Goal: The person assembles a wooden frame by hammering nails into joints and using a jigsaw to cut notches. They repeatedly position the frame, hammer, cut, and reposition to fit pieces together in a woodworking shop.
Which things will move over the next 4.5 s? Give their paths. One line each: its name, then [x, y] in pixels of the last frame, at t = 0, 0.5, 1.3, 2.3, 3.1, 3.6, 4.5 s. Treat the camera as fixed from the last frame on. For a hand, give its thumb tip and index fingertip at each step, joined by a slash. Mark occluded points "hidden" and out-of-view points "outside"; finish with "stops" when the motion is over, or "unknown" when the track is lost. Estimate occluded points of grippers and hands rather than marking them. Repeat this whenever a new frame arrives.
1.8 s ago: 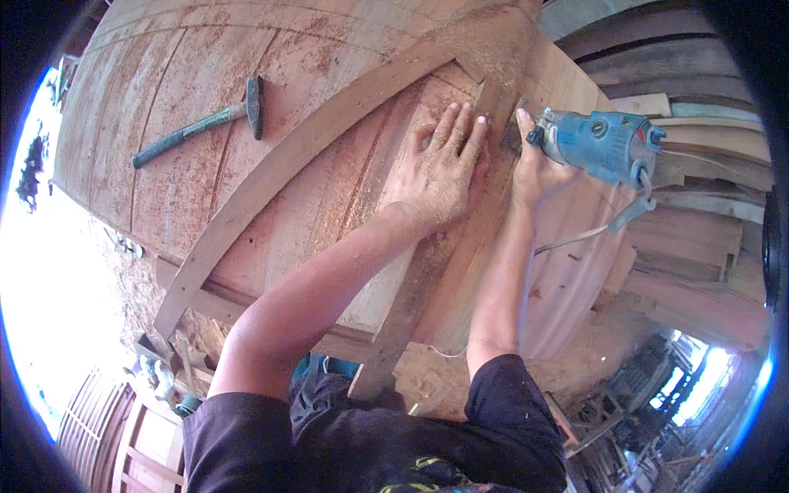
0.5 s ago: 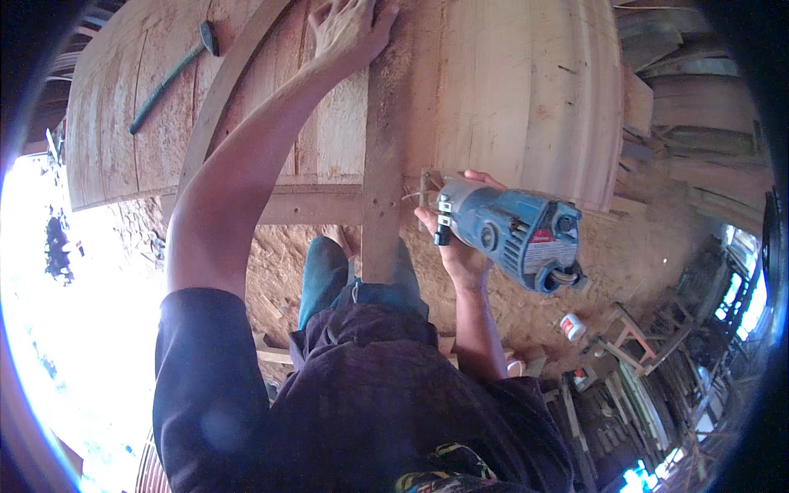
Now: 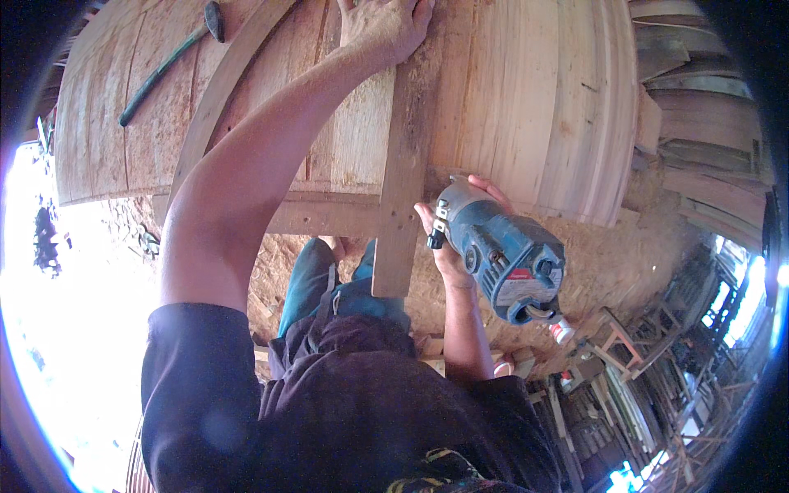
blue handheld trim router: [496, 248] [515, 193] [536, 39] outside outside outside [592, 195]
triangular wooden frame: [412, 111] [413, 100] [420, 80] [401, 69] [413, 68] [415, 65] [434, 33]
left hand: [429, 0]/outside [430, 5]/outside [432, 16]/outside [438, 13]/outside [434, 16]/outside [421, 14]/outside [653, 171]/[647, 166]
right hand: [413, 211]/[478, 180] [438, 164]/[481, 135] [447, 41]/[486, 24] outside outside outside [523, 183]/[541, 157]

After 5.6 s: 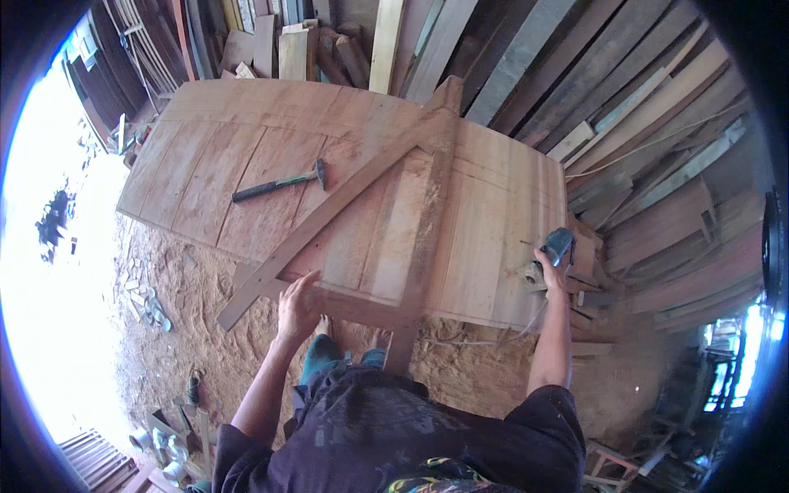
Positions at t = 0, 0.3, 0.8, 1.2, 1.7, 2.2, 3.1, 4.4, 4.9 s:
green-handled hammer: [284, 184] [284, 184] [284, 184] [284, 184] [284, 184] [284, 184] [321, 205] [315, 304] [245, 274]
triangular wooden frame: [429, 228] [428, 229] [432, 225] [440, 231] [440, 230] [431, 228] [424, 188] [322, 316] [323, 317]
left hand: [324, 295]/[316, 271] [353, 333]/[360, 283] [345, 312]/[362, 284] [352, 309]/[366, 286] [353, 311]/[365, 288] [356, 314]/[366, 296] [354, 312]/[370, 287] [233, 324]/[252, 327] [238, 323]/[252, 322]
right hand: [538, 251]/[553, 248] [546, 266]/[559, 270] [441, 307]/[435, 313] [446, 313]/[440, 322] [447, 315]/[429, 321] [466, 266]/[468, 264] [311, 225]/[337, 175] [344, 327]/[330, 299] [269, 282]/[250, 265]

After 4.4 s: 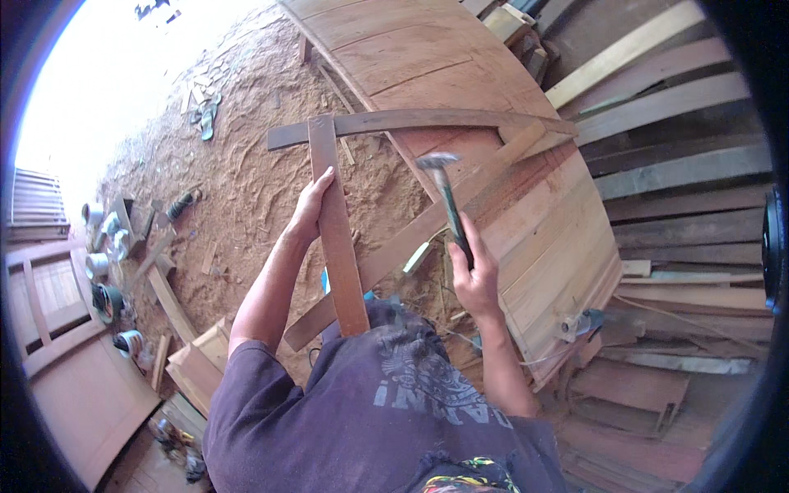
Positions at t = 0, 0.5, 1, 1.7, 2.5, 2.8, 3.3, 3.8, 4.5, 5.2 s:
green-handled hammer: [451, 210] [391, 139] [466, 201] [483, 226] [491, 199] [407, 223] [362, 247] [429, 162] [424, 162] [431, 170]
triangular wooden frame: [425, 226] [427, 228] [429, 226] [437, 225] [441, 207] [385, 231] [353, 256] [363, 244] [366, 241] [358, 233]
left hand: [329, 167]/[340, 185] [339, 170]/[344, 181] [331, 168]/[340, 188] [331, 170]/[334, 183] [316, 150]/[319, 159] [234, 229]/[248, 242] [222, 286]/[238, 294] [227, 279]/[242, 290] [227, 281]/[241, 292] [211, 281]/[225, 287]
right hand: [453, 247]/[462, 217] [401, 163]/[400, 136] [463, 231]/[475, 211] [478, 258]/[493, 234] [473, 194]/[476, 196] [393, 246]/[401, 242] [362, 276]/[367, 268] [433, 189]/[442, 163] [432, 190]/[432, 160] [432, 196]/[443, 179]

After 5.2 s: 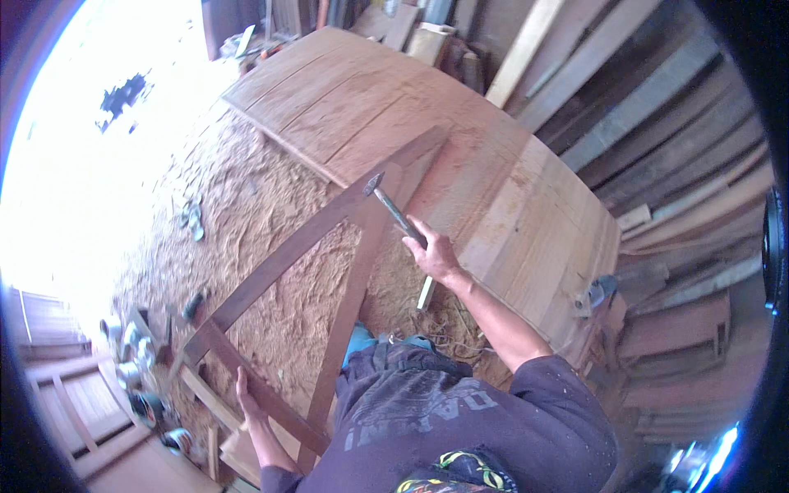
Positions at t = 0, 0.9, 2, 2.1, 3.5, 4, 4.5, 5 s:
green-handled hammer: [397, 213] [566, 342] [475, 362] [475, 363] [517, 364] [503, 318] stops
triangular wooden frame: [356, 290] [484, 255] [474, 249] [476, 252] [538, 273] [508, 256] [514, 261] [515, 264]
left hand: [237, 367]/[252, 370] [424, 336]/[432, 282] [389, 235]/[379, 214] [391, 234]/[380, 213] [484, 216]/[483, 192] [482, 211]/[478, 188] [485, 216]/[484, 193] [482, 219]/[480, 198]
right hand: [405, 237]/[411, 217] [550, 347]/[538, 338] [457, 368]/[462, 368] [457, 369]/[461, 369] [505, 361]/[515, 367] [484, 345]/[501, 334] stops

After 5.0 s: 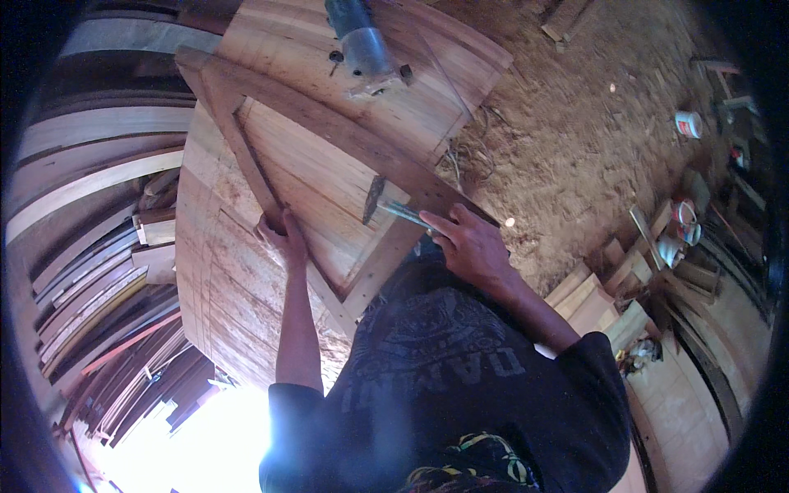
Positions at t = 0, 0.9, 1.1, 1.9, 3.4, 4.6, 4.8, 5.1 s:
green-handled hammer: [407, 214] [311, 171] [300, 128] [232, 82] [441, 227] [421, 161] [423, 174] [420, 164]
triangular wooden frame: [339, 131] [315, 119] [306, 103] [307, 107] [346, 138] [344, 133] stops
left hand: [289, 212]/[267, 213] [272, 175]/[248, 180] [277, 175]/[250, 177] [282, 164]/[260, 168] [400, 254]/[361, 215] [394, 247]/[371, 208] stops
right hand: [439, 241]/[427, 215] [355, 200]/[344, 167] [340, 163]/[334, 134] [279, 86]/[255, 67] [474, 261]/[469, 227] [455, 187]/[462, 173] stops

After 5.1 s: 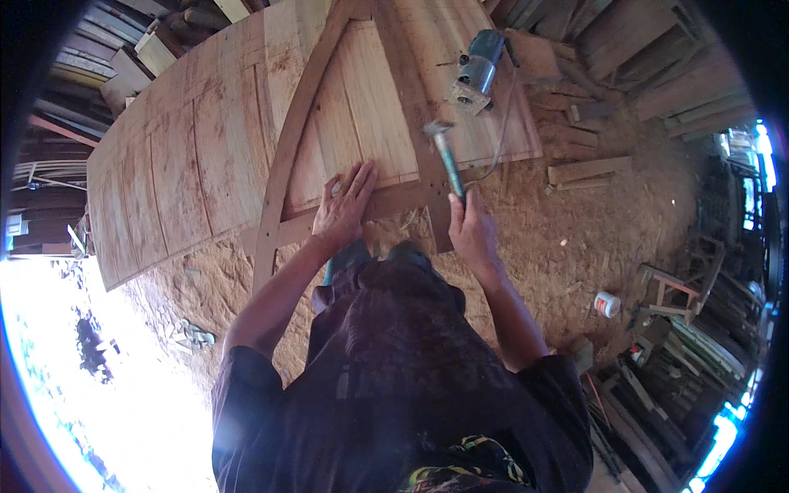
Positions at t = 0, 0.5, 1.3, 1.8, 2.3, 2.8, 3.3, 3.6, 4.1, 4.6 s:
blue handheld trim router: [478, 70] [478, 70] [478, 70] [478, 70] [482, 64] [484, 132] [515, 211] [518, 232] [503, 240] [517, 249]
green-handled hammer: [449, 163] [371, 128] [332, 104] [229, 170] stops
triangular wooden frame: [413, 99] [403, 84] [401, 79] [410, 88] [410, 86] [440, 87] [440, 87] [440, 87] [440, 87] [415, 122]
left hand: [355, 212]/[372, 170] [368, 215]/[379, 172] [378, 218]/[387, 187] [383, 215]/[388, 178] [366, 225]/[377, 173] [463, 104]/[464, 99] [544, 218]/[542, 176] [543, 250]/[541, 205] [512, 259]/[509, 207] [427, 104]/[421, 91]
right hand: [451, 198]/[461, 198] [392, 164]/[394, 133] [348, 135]/[343, 101] [297, 135]/[306, 115] [453, 72]/[471, 71] [464, 188]/[473, 141] [469, 248]/[483, 204] [481, 266]/[491, 223] [471, 271]/[481, 235] [470, 283]/[494, 252]

